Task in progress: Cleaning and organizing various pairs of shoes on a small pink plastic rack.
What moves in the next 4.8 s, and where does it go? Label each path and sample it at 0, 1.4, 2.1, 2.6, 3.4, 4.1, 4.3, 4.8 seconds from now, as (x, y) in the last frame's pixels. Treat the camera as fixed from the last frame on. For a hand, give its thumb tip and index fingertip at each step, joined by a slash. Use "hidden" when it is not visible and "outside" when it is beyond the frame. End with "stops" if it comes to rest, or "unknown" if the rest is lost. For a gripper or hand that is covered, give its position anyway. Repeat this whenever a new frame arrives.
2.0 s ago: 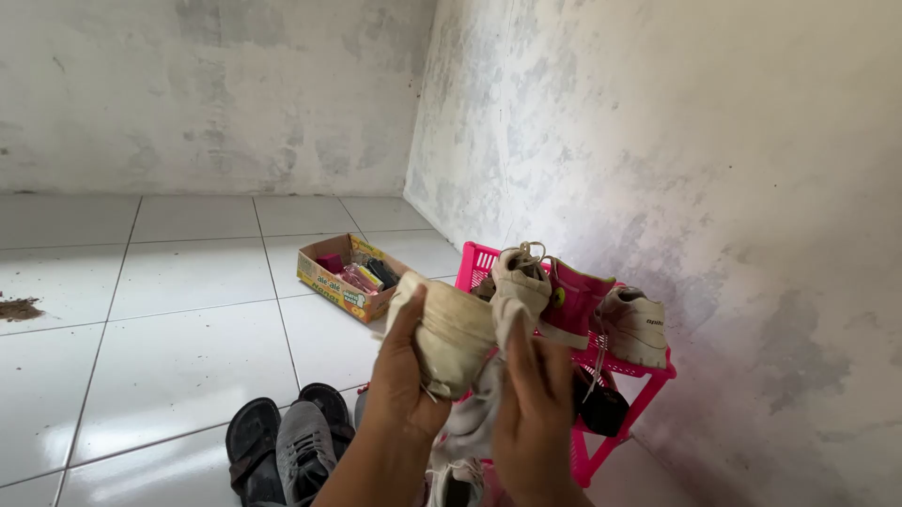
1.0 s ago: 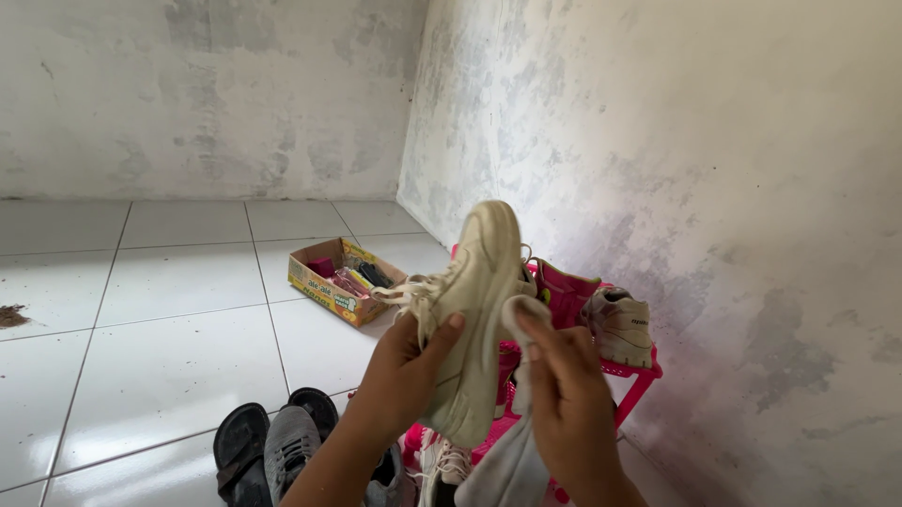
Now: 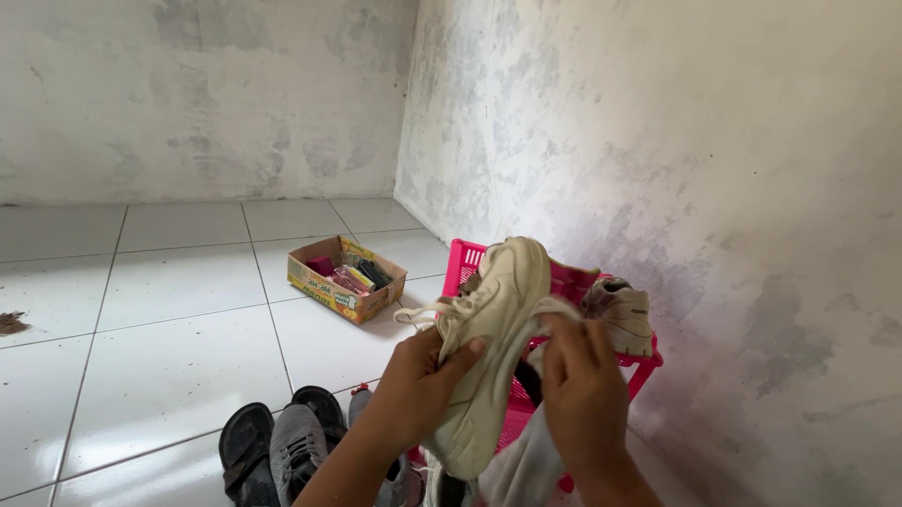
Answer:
cream lace-up sneaker: (486, 349) (468, 347) (463, 345) (461, 353) (472, 349) (474, 352) (467, 351) (478, 355)
light grey wiping cloth: (533, 437) (498, 437) (489, 450) (506, 430) (488, 476) (481, 494) (466, 499) (470, 486)
left hand: (478, 344)/(485, 342) (462, 348)/(461, 347) (454, 348)/(455, 346) (449, 348)/(448, 348) (460, 369)/(454, 361) (479, 375)/(472, 372) (466, 382)/(460, 374) (484, 382)/(478, 375)
right hand: (554, 343)/(543, 309) (499, 385)/(495, 346) (491, 400)/(480, 355) (512, 376)/(507, 323) (500, 403)/(495, 354) (493, 404)/(496, 331) (485, 425)/(482, 356) (499, 407)/(500, 340)

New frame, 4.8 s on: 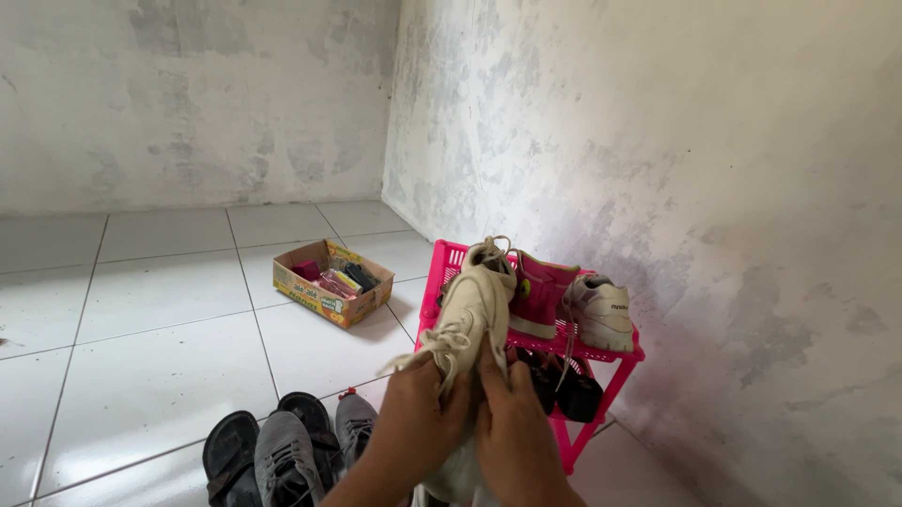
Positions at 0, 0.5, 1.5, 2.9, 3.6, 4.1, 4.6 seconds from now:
cream lace-up sneaker: (462, 349) (445, 348) (473, 339) (486, 347) (497, 350) (493, 349) (480, 341)
light grey wiping cloth: (457, 480) (460, 468) (492, 451) (514, 435) (532, 434) (529, 429) (519, 423)
left hand: (468, 376)/(463, 369) (431, 360)/(426, 359) (473, 400)/(474, 373) (476, 412)/(475, 387) (501, 393)/(470, 414) (451, 351)/(480, 342) (429, 340)/(466, 334)
right hand: (485, 400)/(485, 333) (471, 411)/(454, 350) (505, 366)/(498, 291) (551, 316)/(521, 324) (567, 322)/(545, 320) (553, 322)/(539, 327) (559, 324)/(539, 316)

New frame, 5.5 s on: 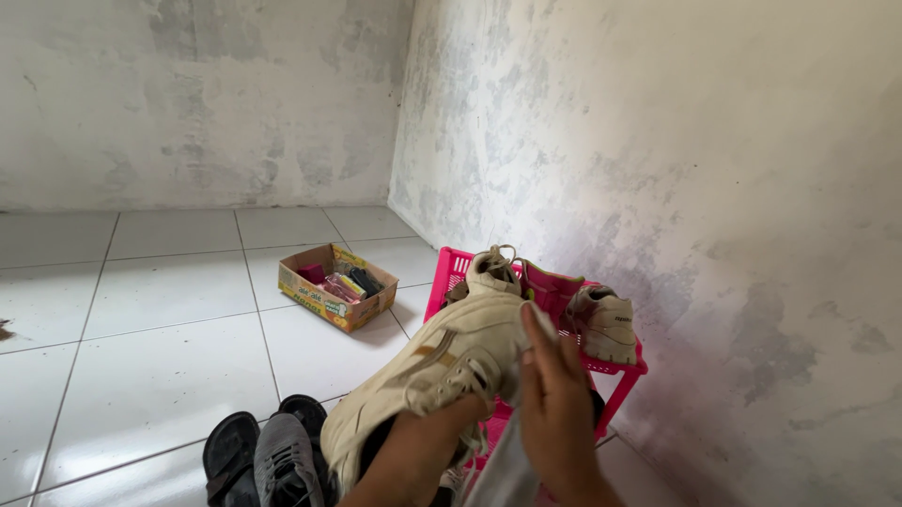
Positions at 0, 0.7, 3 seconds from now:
cream lace-up sneaker: (423, 377) (405, 392) (374, 401)
light grey wiping cloth: (507, 451) (493, 465) (457, 451)
left hand: (479, 402)/(487, 365) (482, 423)/(480, 391) outside
right hand: (529, 359)/(528, 311) (509, 374)/(492, 315) (493, 360)/(484, 326)

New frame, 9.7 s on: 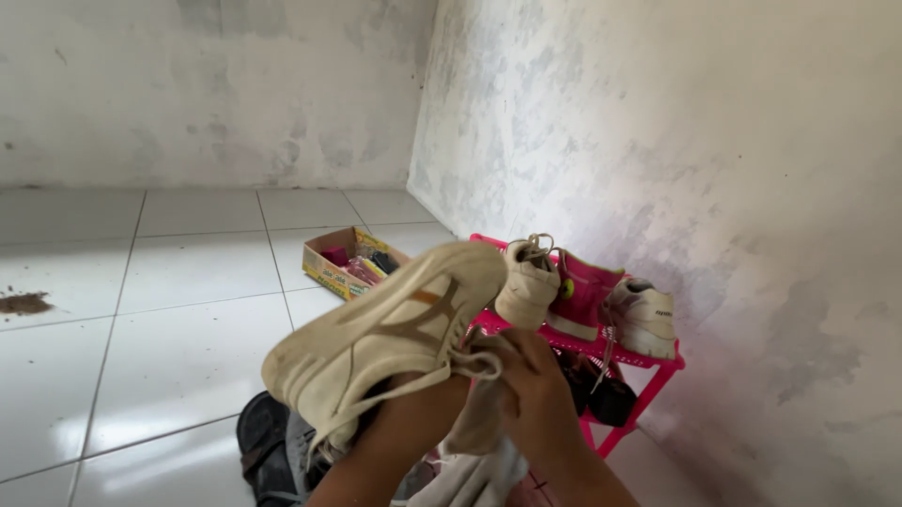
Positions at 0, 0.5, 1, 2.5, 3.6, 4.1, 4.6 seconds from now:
cream lace-up sneaker: (383, 335) (399, 359) (395, 356) (433, 322) (389, 328) (427, 355) (425, 337)
light grey wiping cloth: (479, 430) (490, 441) (505, 433) (566, 395) (558, 410) (474, 430) (485, 430)
left hand: (469, 398)/(471, 348) (491, 385)/(489, 368) (460, 376)/(465, 383) (360, 281)/(409, 281) (400, 360)/(395, 358) (393, 415)/(389, 403) (401, 419)/(398, 399)
right hand: (505, 373)/(483, 341) (509, 374)/(480, 327) (536, 348)/(526, 319) (608, 335)/(595, 335) (588, 338)/(580, 326) (488, 382)/(453, 344) (501, 379)/(497, 350)

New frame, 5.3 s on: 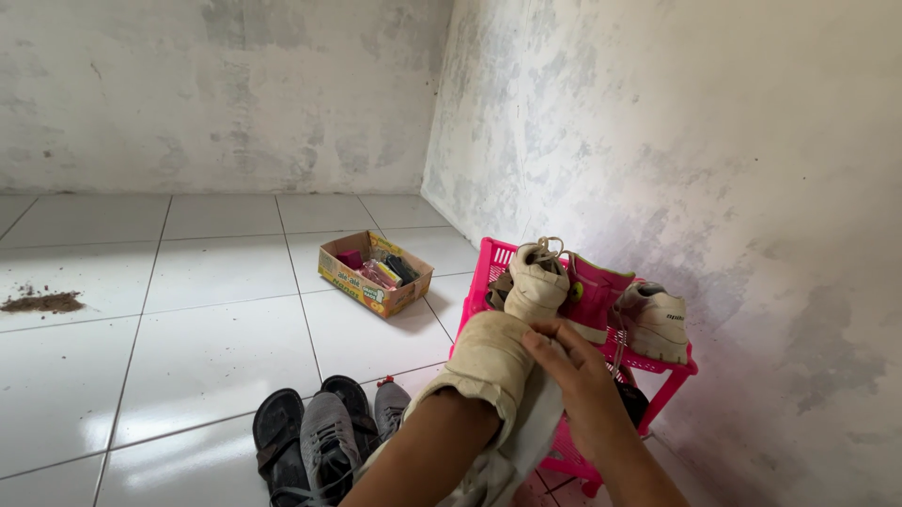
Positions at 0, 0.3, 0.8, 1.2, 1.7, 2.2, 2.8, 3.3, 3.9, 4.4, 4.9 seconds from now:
cream lace-up sneaker: (479, 369) (484, 378) (491, 354) (427, 343) (436, 323) (422, 349) (409, 315) (424, 319) (473, 333) (447, 323) (453, 314)
light grey wiping cloth: (524, 430) (523, 445) (526, 439) (490, 449) (500, 451) (504, 456) (510, 442) (536, 439) (491, 454) (510, 446) (468, 441)
left hand: outside/(447, 456) (479, 497)/(472, 435) (512, 359)/(507, 337) (501, 380)/(499, 362) (506, 384)/(510, 351) (520, 401)/(515, 364) (474, 356)/(465, 335) (508, 416)/(519, 401) (482, 337)/(477, 329) (415, 294)/(419, 288) (422, 305)/(428, 303)
right hand: (531, 339)/(520, 330) (521, 342)/(506, 340) (561, 332)/(549, 330) (517, 375)/(497, 342) (512, 382)/(492, 353) (515, 369)/(501, 333) (533, 362)/(525, 335) (535, 348)/(513, 317) (513, 356)/(517, 321) (521, 367)/(534, 345) (491, 399)/(483, 371)

